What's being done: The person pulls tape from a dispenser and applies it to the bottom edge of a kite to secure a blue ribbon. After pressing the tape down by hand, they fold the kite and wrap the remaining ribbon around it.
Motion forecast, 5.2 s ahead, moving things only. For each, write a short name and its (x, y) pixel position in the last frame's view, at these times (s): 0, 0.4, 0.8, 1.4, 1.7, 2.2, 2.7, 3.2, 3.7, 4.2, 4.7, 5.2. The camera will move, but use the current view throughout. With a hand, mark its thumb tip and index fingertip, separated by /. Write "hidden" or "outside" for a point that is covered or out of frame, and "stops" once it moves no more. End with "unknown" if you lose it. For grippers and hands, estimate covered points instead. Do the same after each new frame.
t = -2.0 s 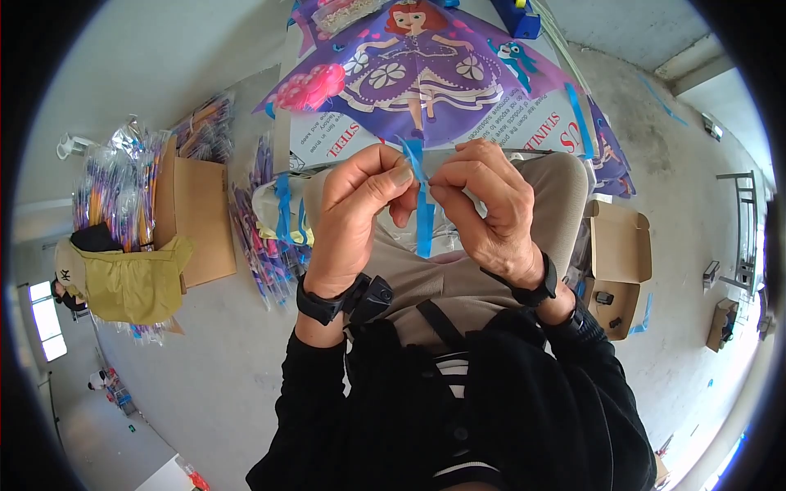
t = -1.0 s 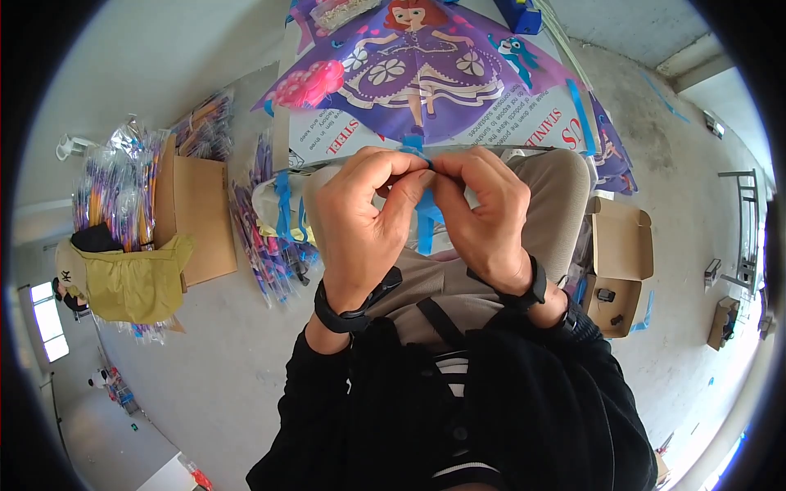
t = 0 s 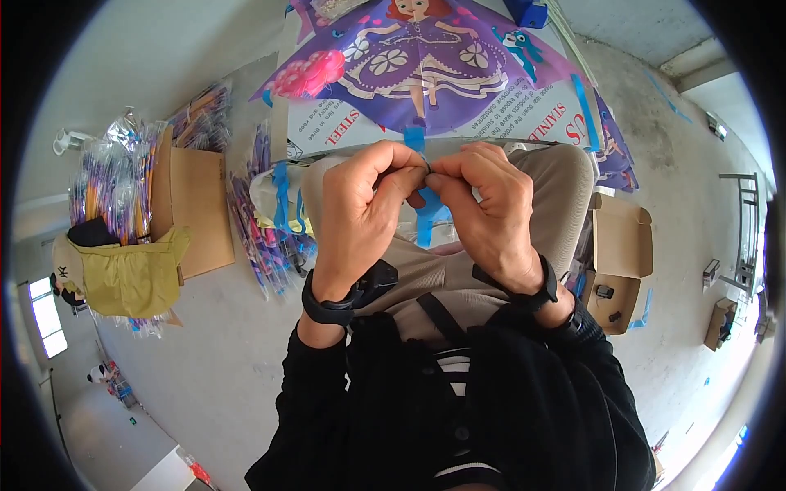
blue ribbon: (431, 206) (426, 210) (425, 211) (436, 213) (436, 213) (438, 202) (434, 204) (445, 173) (442, 177) (438, 180) stops
left hand: (416, 169)/(421, 174) (421, 172)/(423, 169) (417, 173)/(418, 171) (411, 179)/(417, 181) (403, 184)/(409, 184) (410, 177)/(413, 168) (415, 175)/(414, 180) (381, 158)/(394, 167) (410, 151)/(410, 147) (411, 157)/(409, 140) (415, 159)/(417, 152) (415, 160)/(411, 157)
right hand: (439, 179)/(442, 175) (446, 172)/(441, 166) (444, 178)/(440, 174) (439, 186)/(440, 179) (438, 188)/(436, 179) (441, 181)/(443, 173) (442, 185)/(446, 180) (463, 158)/(456, 154) (459, 161)/(453, 158) (454, 167)/(452, 157) (451, 174)/(451, 162) (443, 181)/(447, 168)

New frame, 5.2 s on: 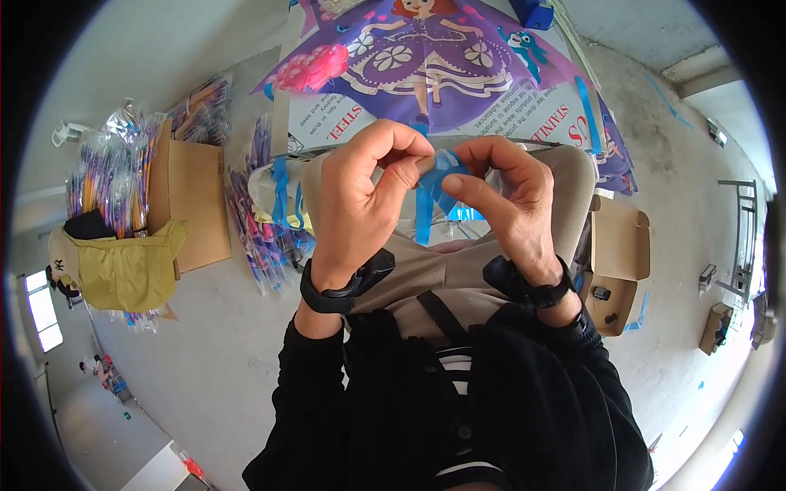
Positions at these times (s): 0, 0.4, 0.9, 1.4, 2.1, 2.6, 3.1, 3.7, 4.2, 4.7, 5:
blue ribbon: (445, 182) (445, 181) (437, 174) (468, 160) (424, 145) (427, 160) (447, 159) (440, 129) stops
white tape backing strip: hidden (429, 162) (390, 172) (268, 162) (321, 149) (369, 140) hidden hidden hidden hidden hidden
left hand: (424, 156)/(420, 153) (425, 157)/(421, 136) (383, 162)/(381, 160) (261, 162)/(259, 160) (277, 152)/(271, 150) (364, 153)/(362, 147) (442, 165)/(438, 161) (441, 159)/(445, 134) stops
right hand: (451, 178)/(455, 165) (453, 173)/(457, 164) (448, 162)/(447, 162) (482, 144)/(480, 144) (435, 131)/(435, 134) (436, 149)/(436, 148) (452, 134)/(455, 133) (448, 129)/(451, 130) (456, 152)/(459, 151) (452, 150)/(451, 148) (450, 149)/(447, 147)

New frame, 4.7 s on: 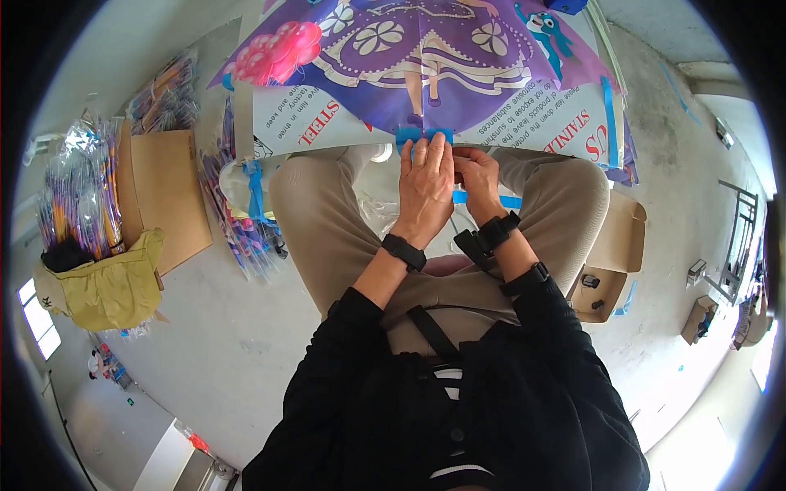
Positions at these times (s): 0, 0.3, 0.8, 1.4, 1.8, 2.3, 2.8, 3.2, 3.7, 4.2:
right hand: (449, 159)/(448, 153) (448, 158)/(443, 151) (459, 137)/(465, 139) (451, 130)/(461, 132) (452, 131)/(460, 132) (453, 131)/(460, 132) (455, 130)/(461, 132) (461, 124)/(466, 124) (592, 3)/(591, 2) outside

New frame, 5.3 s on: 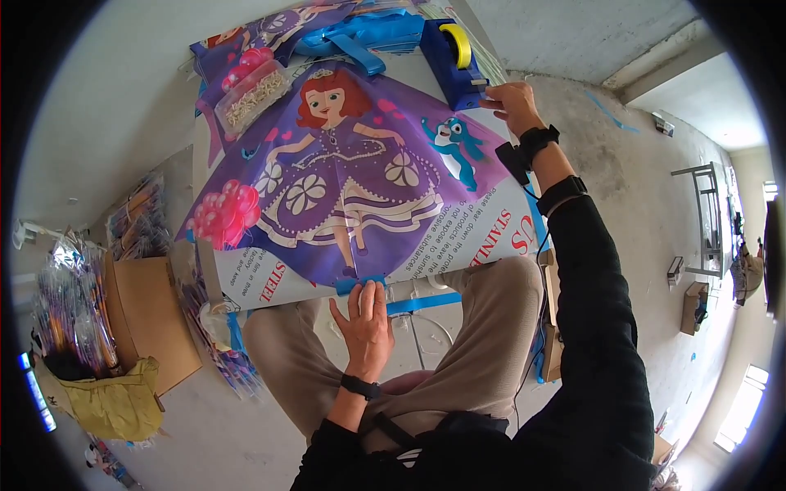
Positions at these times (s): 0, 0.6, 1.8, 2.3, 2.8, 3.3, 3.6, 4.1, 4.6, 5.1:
piece of clear tape: (480, 85) hidden (365, 269) stops
right hand: (488, 88)/(489, 93) (489, 111)/(497, 110) (371, 274)/(370, 269) (372, 272)/(371, 267) (371, 271)/(368, 265) (370, 270)/(368, 267) (370, 270)/(371, 266) (383, 266)/(383, 260) stops

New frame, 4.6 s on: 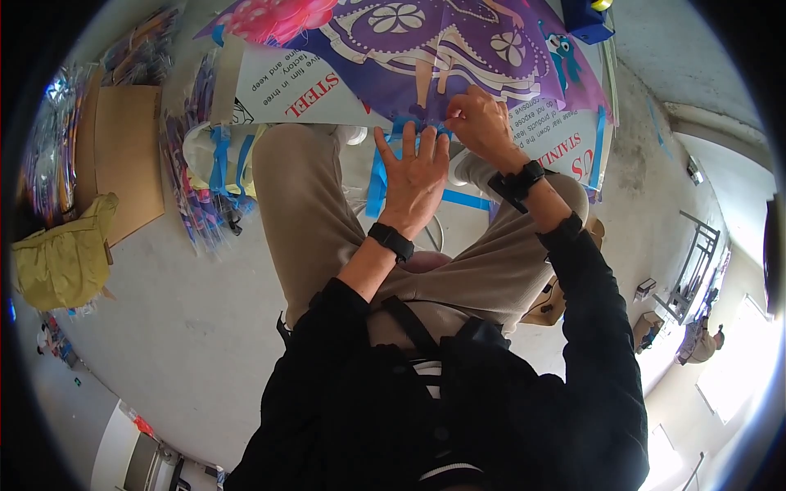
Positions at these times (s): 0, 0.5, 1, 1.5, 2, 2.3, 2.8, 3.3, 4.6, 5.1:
purple princess kite: (437, 29) (437, 29) (437, 29) (437, 29) (437, 29) (437, 29) (441, 20) (438, 23) (443, 30) (453, 23)
left hand: (429, 164)/(442, 138) (429, 164)/(441, 138) (426, 164)/(442, 138) (426, 166)/(443, 138) (426, 114)/(418, 110) (427, 120)/(420, 112) (421, 115)/(418, 111) (414, 110)/(412, 111) outside outside
right hand: (452, 121)/(453, 116) (455, 118)/(459, 114) (436, 120)/(448, 115) (444, 124)/(459, 120) (448, 119)/(462, 116) (451, 123)/(466, 121) (460, 122)/(463, 118) (443, 80)/(455, 82) (443, 77)/(446, 82) (448, 76)/(457, 80)

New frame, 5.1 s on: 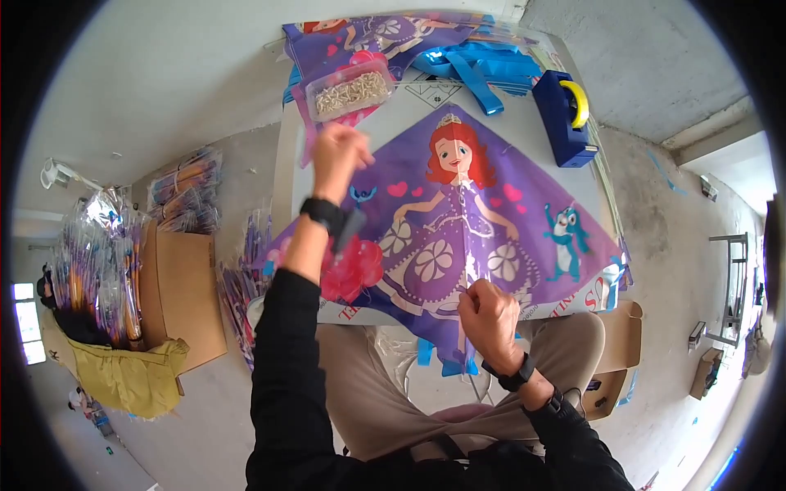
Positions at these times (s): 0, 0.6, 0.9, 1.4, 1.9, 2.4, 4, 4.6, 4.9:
purple princess kite: (463, 231) (449, 376) (460, 416) (587, 434) (515, 460) (452, 430) hidden (454, 154) (435, 209)
blue ribbon: (459, 367) (401, 424) outside outside outside (585, 469) hidden (626, 196) (575, 213)
left hand: (370, 140)/(362, 138) (402, 483)/(389, 480) unknown
right hand: (465, 299)/(472, 302) (659, 454)/outside unknown

